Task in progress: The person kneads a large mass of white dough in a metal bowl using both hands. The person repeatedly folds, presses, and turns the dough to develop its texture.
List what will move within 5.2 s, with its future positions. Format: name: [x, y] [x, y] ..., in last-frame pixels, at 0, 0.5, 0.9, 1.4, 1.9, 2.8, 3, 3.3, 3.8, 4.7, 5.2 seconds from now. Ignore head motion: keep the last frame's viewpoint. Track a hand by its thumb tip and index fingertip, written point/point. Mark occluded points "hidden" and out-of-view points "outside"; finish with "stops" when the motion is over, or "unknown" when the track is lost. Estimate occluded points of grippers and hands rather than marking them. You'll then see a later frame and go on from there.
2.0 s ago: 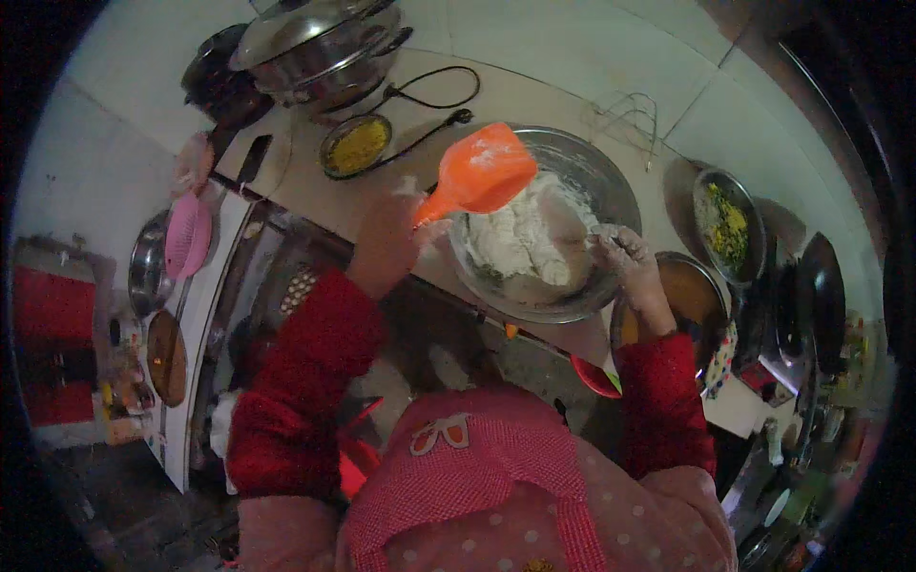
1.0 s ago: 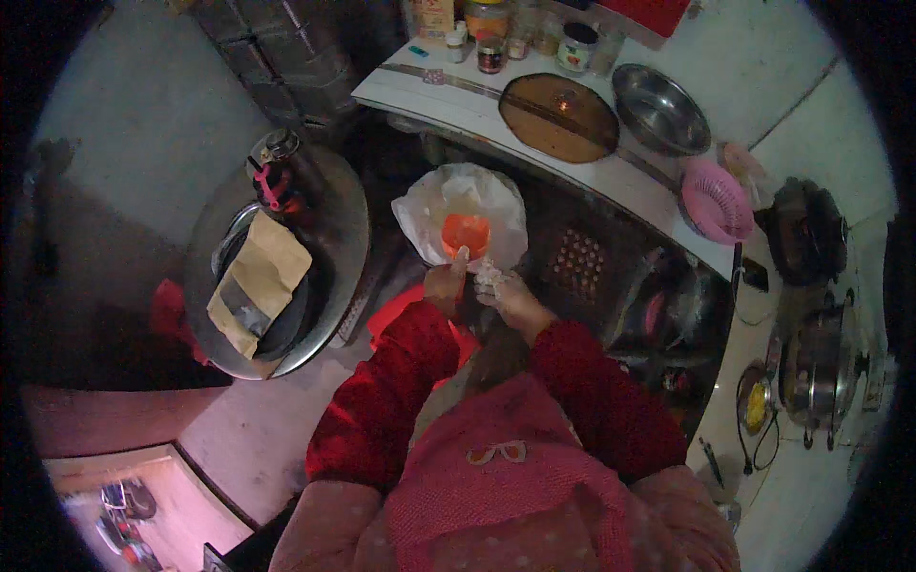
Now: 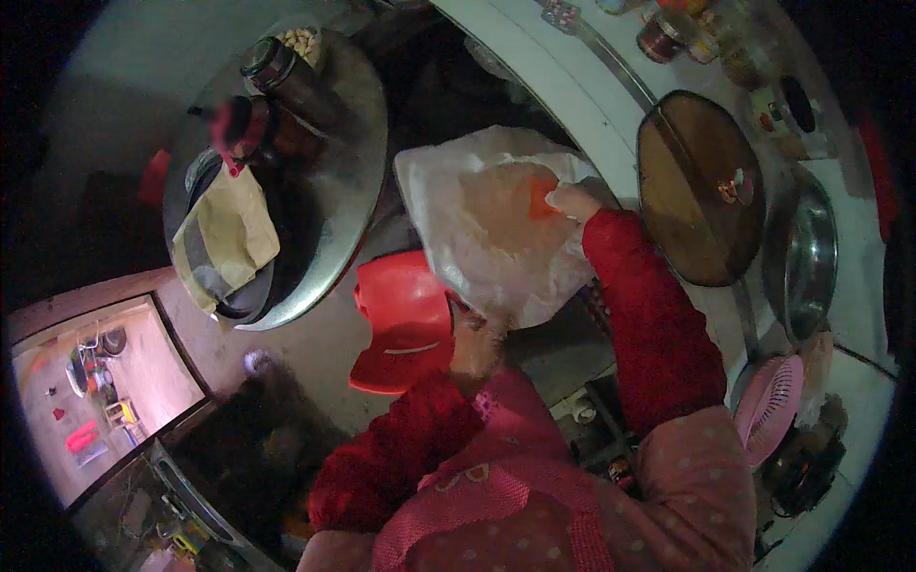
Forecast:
orange plastic scoop: [541, 197] [540, 199] [505, 218] [522, 225] [543, 260] outside outside outside outside outside outside
white plastic flour bag: [498, 226] [517, 229] [508, 234] [511, 238] [509, 229] [520, 185] stops
left hand: [498, 308]/[503, 306] [512, 337]/[518, 336] [511, 347]/[514, 335] [508, 344]/[510, 335] [502, 326]/[503, 323] [527, 511]/[536, 505] [512, 560]/[519, 556] [514, 571]/[519, 568] outside/[522, 567] [518, 571]/[522, 563] [532, 548]/[536, 540]
right hand: [545, 197]/[551, 195] [535, 206]/[533, 207] [499, 228]/[502, 220] [527, 236]/[527, 226] [568, 297]/[576, 271] outside outside outside outside outside outside

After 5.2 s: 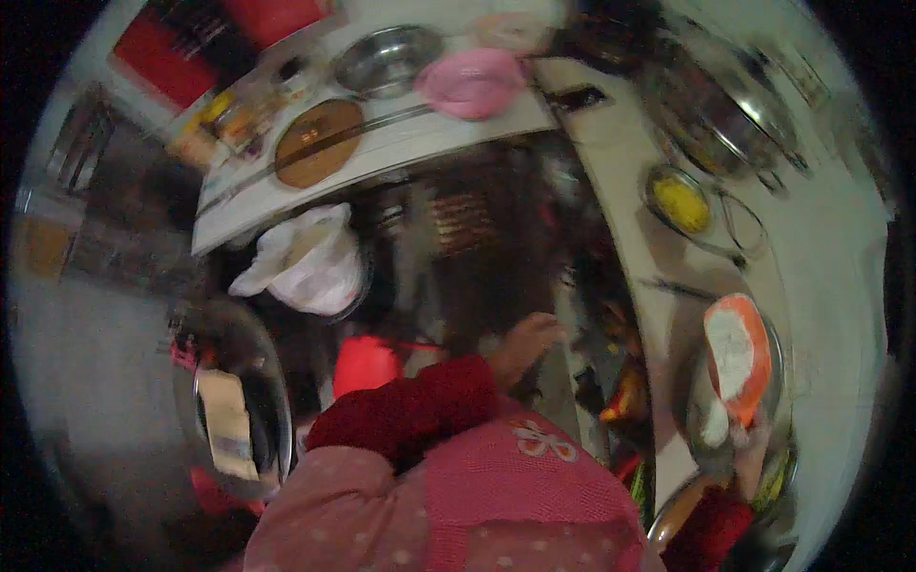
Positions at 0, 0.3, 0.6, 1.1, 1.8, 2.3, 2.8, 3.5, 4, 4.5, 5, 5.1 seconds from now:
orange plastic scoop: [736, 357] [399, 252] [274, 257] [257, 283] hidden hidden hidden hidden hidden hidden hidden hidden
white dough: [711, 415] [711, 415] [711, 415] [711, 415] [730, 363] [721, 364] [703, 375] [717, 367] [701, 376] [713, 364] stops
left hand: [561, 332]/[565, 327] [402, 313]/[409, 313] [332, 349]/[338, 345] [345, 314]/[349, 309] [692, 326]/[697, 316] [727, 331]/[734, 322] [699, 354]/[714, 325] [697, 337]/[696, 336] [715, 377]/[729, 375] [718, 360]/[733, 364] [696, 359]/[731, 359] [694, 363]/[738, 349]
right hand: [733, 410]/[733, 394] [467, 280]/[469, 264] [315, 259]/[314, 247] [358, 250]/[359, 240] [716, 385]/[725, 364] [721, 369]/[729, 348] [695, 402]/[702, 398] [724, 369]/[739, 359] [672, 362]/[684, 349] [691, 366]/[698, 354] [702, 381]/[717, 361] [693, 390]/[713, 370]

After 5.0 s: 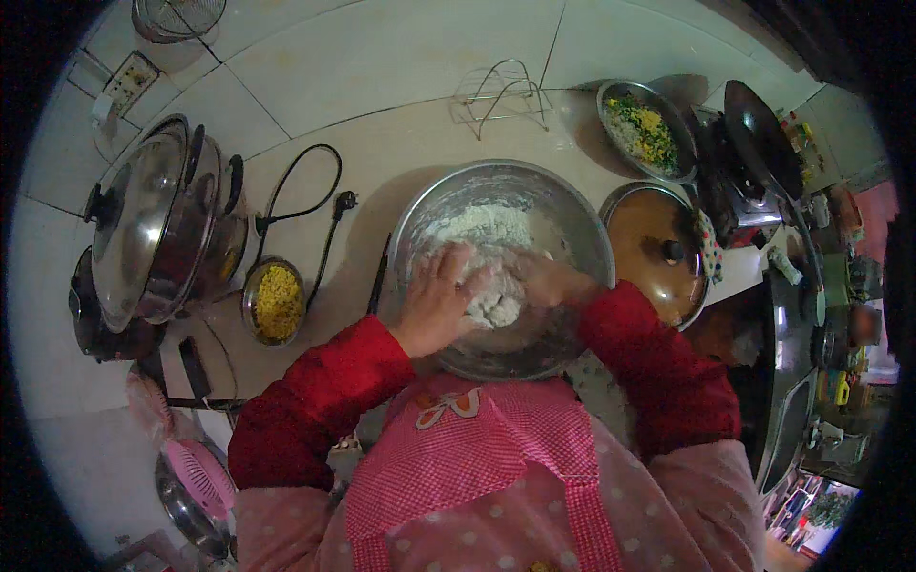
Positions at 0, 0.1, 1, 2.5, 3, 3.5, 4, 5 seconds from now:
white dough: [487, 292] [490, 287] [489, 269] [472, 268] [487, 286] [506, 281] [505, 274] [482, 243]
left hand: [475, 320]/[486, 266] [481, 317]/[477, 241] [465, 252]/[464, 220] [457, 260]/[457, 221] [479, 331]/[475, 329] [470, 302]/[470, 284] [472, 293]/[448, 255] [472, 223]/[485, 210]
right hand: [506, 294]/[487, 260] [514, 316]/[497, 273] [499, 247]/[500, 217] [491, 253]/[478, 222] [509, 327]/[495, 310] [532, 288]/[513, 260] [513, 278]/[508, 277] [467, 294]/[459, 283]

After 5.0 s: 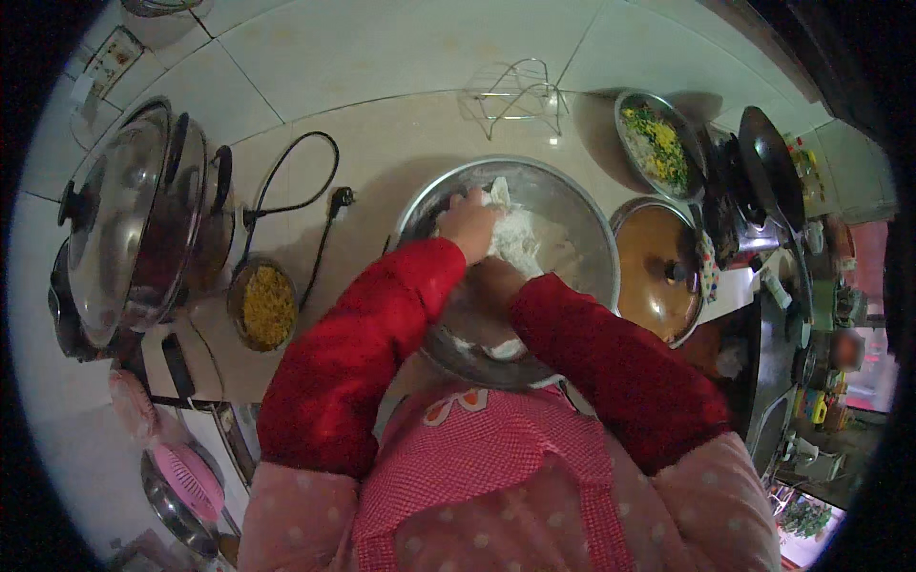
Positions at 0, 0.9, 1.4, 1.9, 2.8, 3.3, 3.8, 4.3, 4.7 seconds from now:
white dough: [501, 257] [494, 305] [492, 280] [507, 316] [497, 273] [496, 282] [497, 306] [495, 288] [510, 283]
left hand: [486, 228]/[500, 216] [470, 303]/[487, 257] [470, 241]/[476, 205] [490, 337]/[498, 312] [482, 255]/[486, 233] [468, 280]/[452, 223] [476, 323]/[472, 279] [460, 274]/[452, 239] [448, 291]/[449, 260]
right hand: [470, 300]/[463, 287] [499, 329]/[498, 275] [509, 237]/[507, 216] [524, 342]/[519, 302] [508, 249]/[503, 219] [484, 267]/[469, 234] [514, 311]/[512, 280] [511, 268]/[500, 243] [522, 331]/[505, 323]

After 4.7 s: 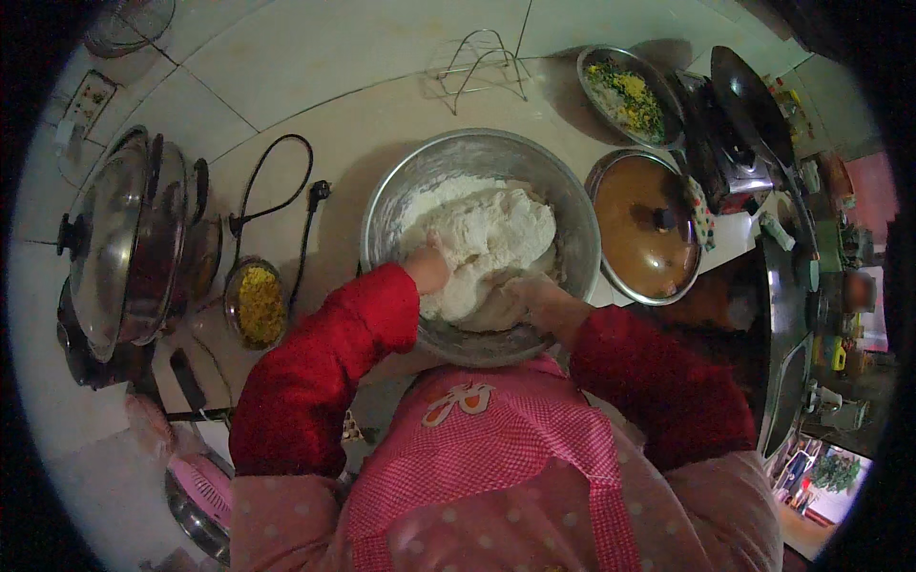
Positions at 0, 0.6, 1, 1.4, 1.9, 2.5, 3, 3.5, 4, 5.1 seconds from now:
white dough: [490, 250] [466, 237] [481, 245] [474, 251] [467, 275] [473, 253] [473, 275] [473, 268] [473, 264] [475, 259]
left hand: [432, 269]/[430, 239] [440, 292]/[442, 287] [493, 226]/[471, 177] [470, 262]/[472, 223] [460, 300]/[453, 244] [447, 214]/[445, 186] [474, 311]/[449, 254] [453, 254]/[455, 216] [452, 264]/[452, 220] [449, 275]/[451, 236]
right hand: [503, 294]/[486, 289] [463, 288]/[453, 251] [459, 298]/[446, 278] [517, 258]/[508, 234] [480, 312]/[475, 267] [499, 226]/[493, 210] [492, 307]/[475, 253] [487, 253]/[487, 234] [500, 254]/[480, 217] [496, 253]/[480, 221]

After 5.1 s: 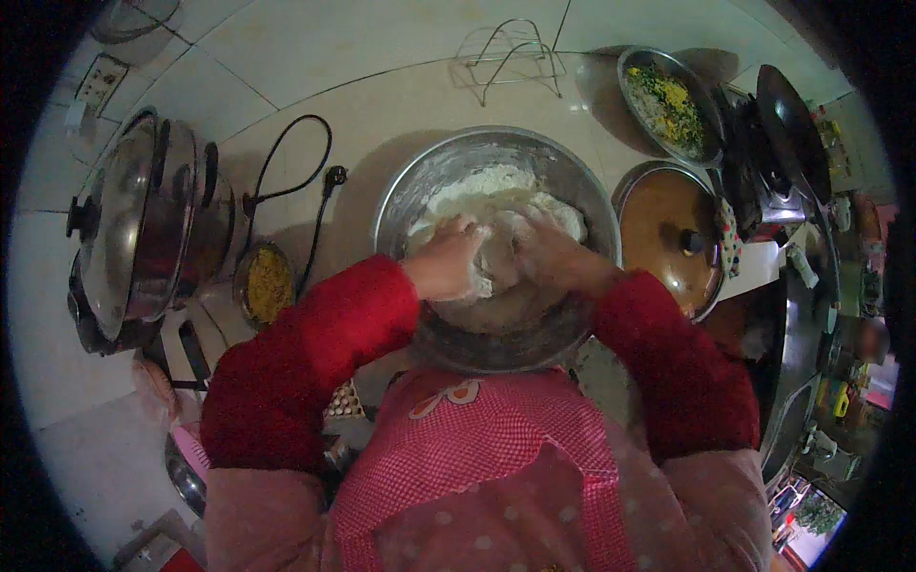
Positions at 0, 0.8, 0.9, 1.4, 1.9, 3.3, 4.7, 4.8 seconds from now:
white dough: [497, 262] [485, 273] [491, 289] [489, 274] [498, 274] [501, 289] [512, 297] [515, 303]
left hand: [467, 276]/[474, 235] [458, 247]/[442, 219] [476, 279]/[464, 235] [474, 262]/[468, 221] [475, 272]/[490, 235] [495, 342]/[494, 274] [499, 329]/[500, 285] [498, 329]/[502, 288]
right hand: [519, 258]/[506, 222] [494, 291]/[499, 247] [502, 328]/[505, 271] [509, 289]/[504, 262] [537, 268]/[530, 220] [544, 277]/[523, 234] [502, 245]/[488, 244] [544, 245]/[532, 244]

